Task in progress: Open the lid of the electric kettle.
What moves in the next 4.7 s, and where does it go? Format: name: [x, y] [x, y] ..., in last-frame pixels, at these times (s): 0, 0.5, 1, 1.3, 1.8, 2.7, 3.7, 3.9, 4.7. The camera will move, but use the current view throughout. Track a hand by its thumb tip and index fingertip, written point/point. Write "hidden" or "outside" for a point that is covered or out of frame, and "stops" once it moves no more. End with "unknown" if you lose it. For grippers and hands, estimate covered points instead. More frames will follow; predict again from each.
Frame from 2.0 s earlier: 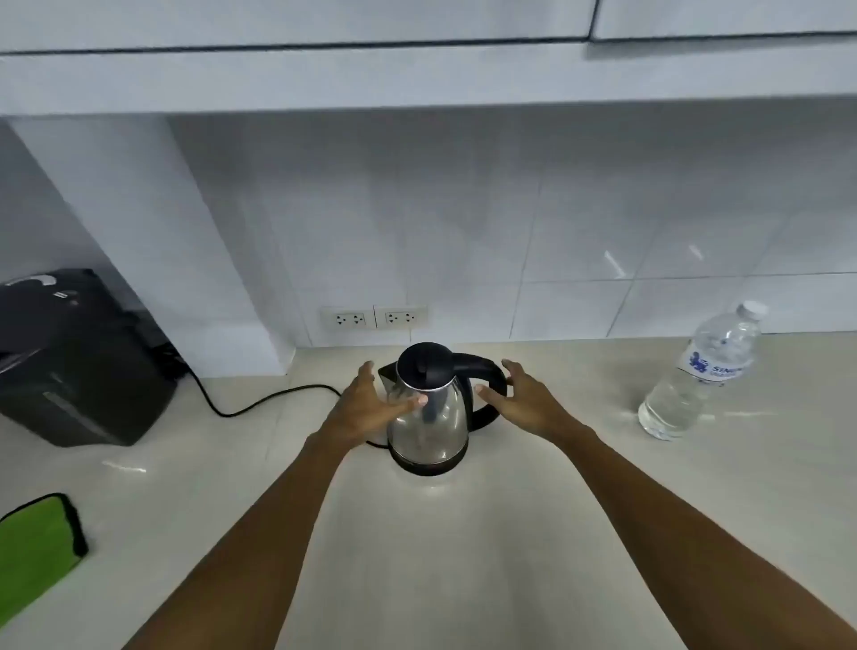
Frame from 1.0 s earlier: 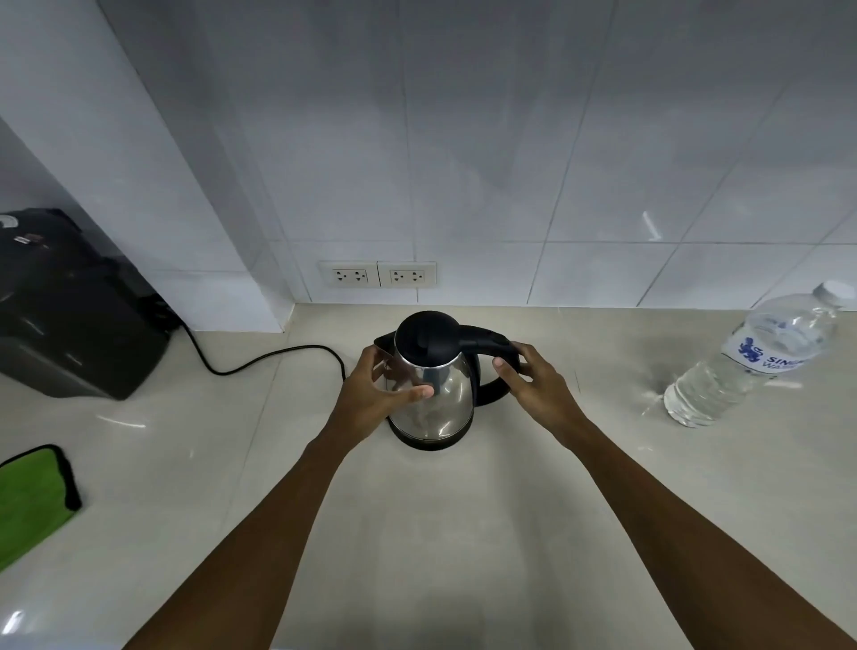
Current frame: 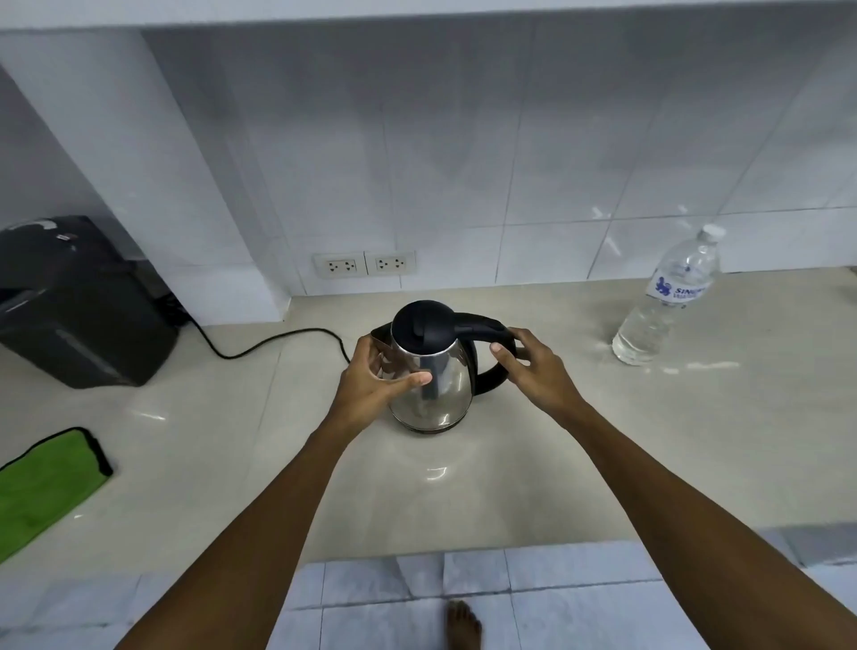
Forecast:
steel electric kettle with black lid and handle: [431, 369] [423, 435] [427, 434] [426, 434] [423, 442] [423, 439] [426, 436] stops
left hand: [430, 379]/[398, 345] [422, 452]/[386, 409] [428, 444]/[390, 406] [426, 446]/[388, 404] stops
right hand: [495, 344]/[497, 335] [490, 410]/[492, 397] [493, 411]/[494, 396] [507, 401]/[511, 376] [400, 389]/[429, 364] [415, 383]/[426, 360] [468, 360]/[457, 348] [484, 361]/[474, 348] [513, 387]/[507, 377]

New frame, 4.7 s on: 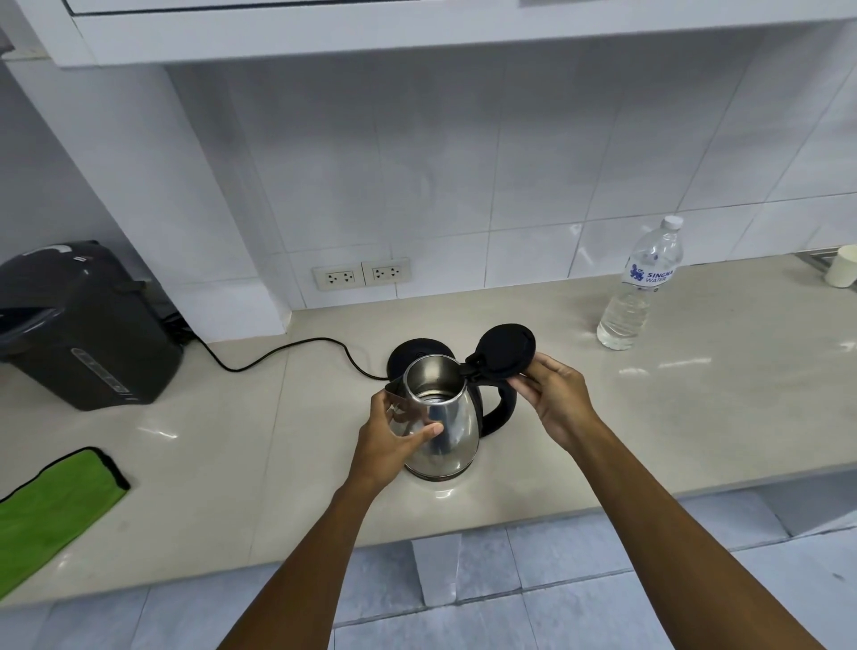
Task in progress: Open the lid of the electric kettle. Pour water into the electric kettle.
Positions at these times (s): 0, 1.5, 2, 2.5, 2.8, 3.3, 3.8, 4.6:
clear plastic water bottle: [639, 287] [639, 287] [639, 287] [639, 287] [639, 287] [641, 289] [673, 284] [626, 422]
left hand: [440, 426]/[402, 393] [515, 369]/[474, 312] [661, 327]/[615, 268] [677, 291]/[626, 256] [669, 296]/[616, 267] [665, 306]/[625, 289] [697, 299]/[662, 272] [674, 442]/[623, 383]
right hand: [516, 361]/[510, 354] [584, 391]/[600, 345] [684, 329]/[698, 285] [694, 259]/[703, 221] [672, 232]/[677, 209] [653, 221]/[670, 221] [693, 190]/[721, 201] [662, 268]/[716, 294]

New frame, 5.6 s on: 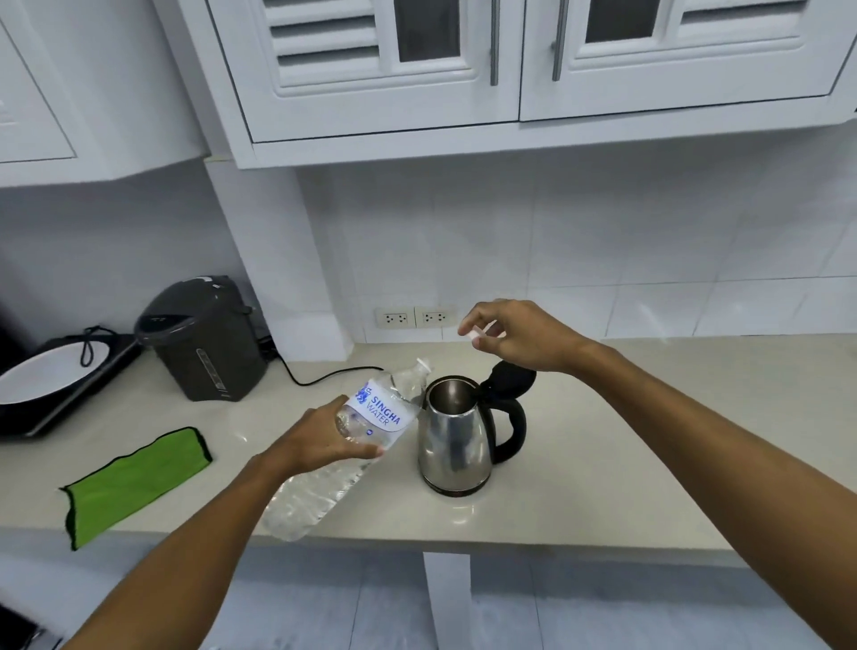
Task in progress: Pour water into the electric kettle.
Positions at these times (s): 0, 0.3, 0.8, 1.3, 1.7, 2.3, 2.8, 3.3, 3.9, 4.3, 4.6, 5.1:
clear plastic water bottle: [351, 449] [345, 446] [341, 440] [344, 436] [347, 433] [347, 433] [351, 433] [349, 437] [382, 434] [419, 426] [425, 434] [436, 425]
white bottle cap: [475, 334] [479, 351] [480, 357] [492, 358] [493, 363] [497, 367] [505, 371] [512, 374] [493, 348] [472, 320] [480, 327] [478, 307]
left hand: [385, 452]/[367, 419] [377, 449]/[357, 418] [369, 447]/[348, 407] [372, 443]/[353, 396] [372, 443]/[354, 395] [370, 446]/[354, 408] [375, 447]/[357, 405] [372, 449]/[354, 411] [418, 434]/[394, 406] [452, 433]/[427, 399] [458, 441]/[441, 401] [469, 428]/[454, 389]
right hand: [473, 341]/[462, 336] [477, 361]/[465, 359] [478, 365]/[468, 363] [488, 366]/[478, 364] [493, 370]/[481, 366] [498, 374]/[486, 370] [506, 377]/[493, 375] [512, 380]/[499, 377] [495, 359]/[485, 343] [474, 327]/[465, 312] [489, 332]/[467, 322] [460, 295]/[494, 310]

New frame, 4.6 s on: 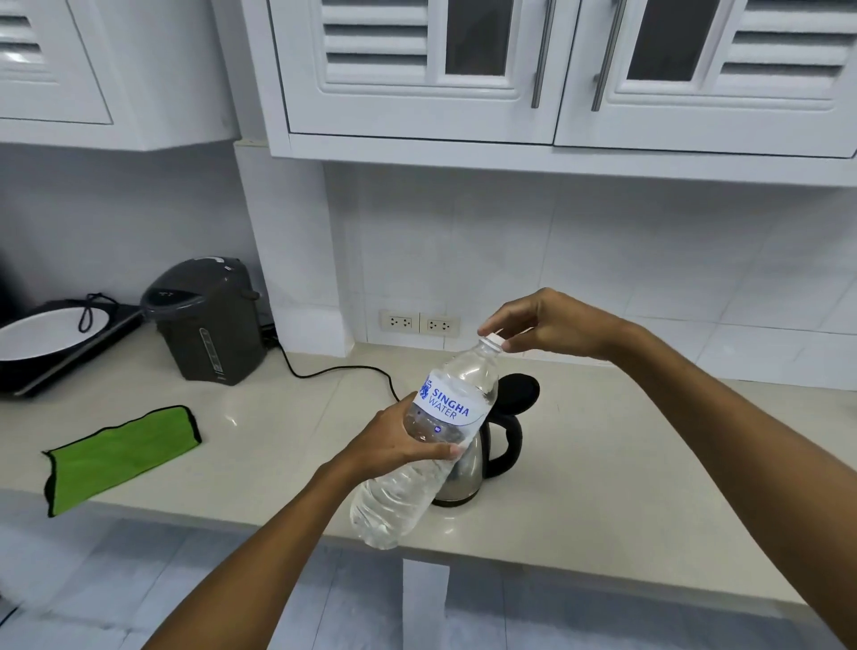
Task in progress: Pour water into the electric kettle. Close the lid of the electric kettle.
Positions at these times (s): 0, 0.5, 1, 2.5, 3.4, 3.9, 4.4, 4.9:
steel electric kettle with black lid and handle: [469, 462] [469, 462] [469, 462] [469, 462] [469, 462] [469, 462] [469, 462] [450, 440]
clear plastic water bottle: [426, 440] [439, 433] [465, 423] [638, 382] stops
white bottle cap: [494, 340] [495, 320] [510, 318] [648, 345] [659, 336] stops
left hand: [460, 451]/[445, 409] [473, 438]/[461, 398] [500, 430]/[464, 400] [657, 406]/[625, 386] [651, 393]/[612, 348] [587, 402]/[547, 345] [474, 435]/[437, 378] [454, 435]/[430, 396]
right hand: [503, 347]/[482, 334] [480, 306]/[510, 325] [479, 303]/[499, 331] [636, 376]/[644, 351] [658, 383]/[684, 349] [603, 406]/[628, 346] [511, 427]/[525, 367] [466, 405]/[456, 355]

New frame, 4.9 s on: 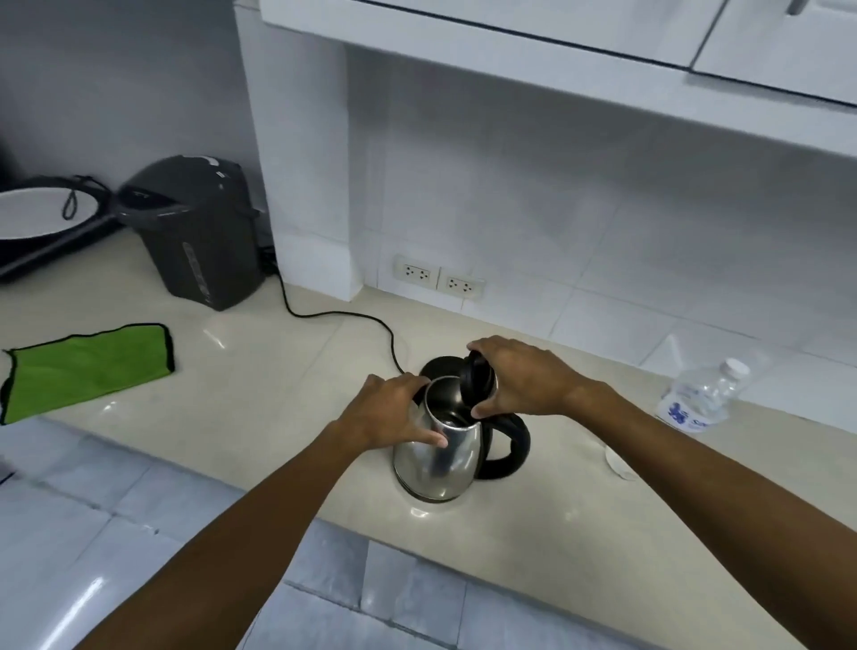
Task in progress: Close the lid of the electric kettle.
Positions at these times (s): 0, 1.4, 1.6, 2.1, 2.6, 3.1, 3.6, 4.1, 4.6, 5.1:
steel electric kettle with black lid and handle: [442, 440] [442, 442] [445, 441] [445, 438] [443, 437] [460, 377] [464, 346] [465, 352] stops
left hand: [447, 441]/[430, 382] [448, 439]/[427, 383] [449, 439]/[427, 382] [448, 443]/[430, 387] [444, 442]/[425, 402] [460, 369]/[443, 334] [465, 330]/[446, 308] [464, 344]/[449, 314] stops
right hand: [470, 414]/[470, 344] [447, 429]/[444, 387] [449, 426]/[444, 374] [500, 438]/[508, 421] [510, 442]/[513, 433] [528, 380]/[533, 375] [521, 339]/[524, 338] [519, 349]/[523, 345] [531, 330]/[518, 340] [531, 333]/[520, 344]

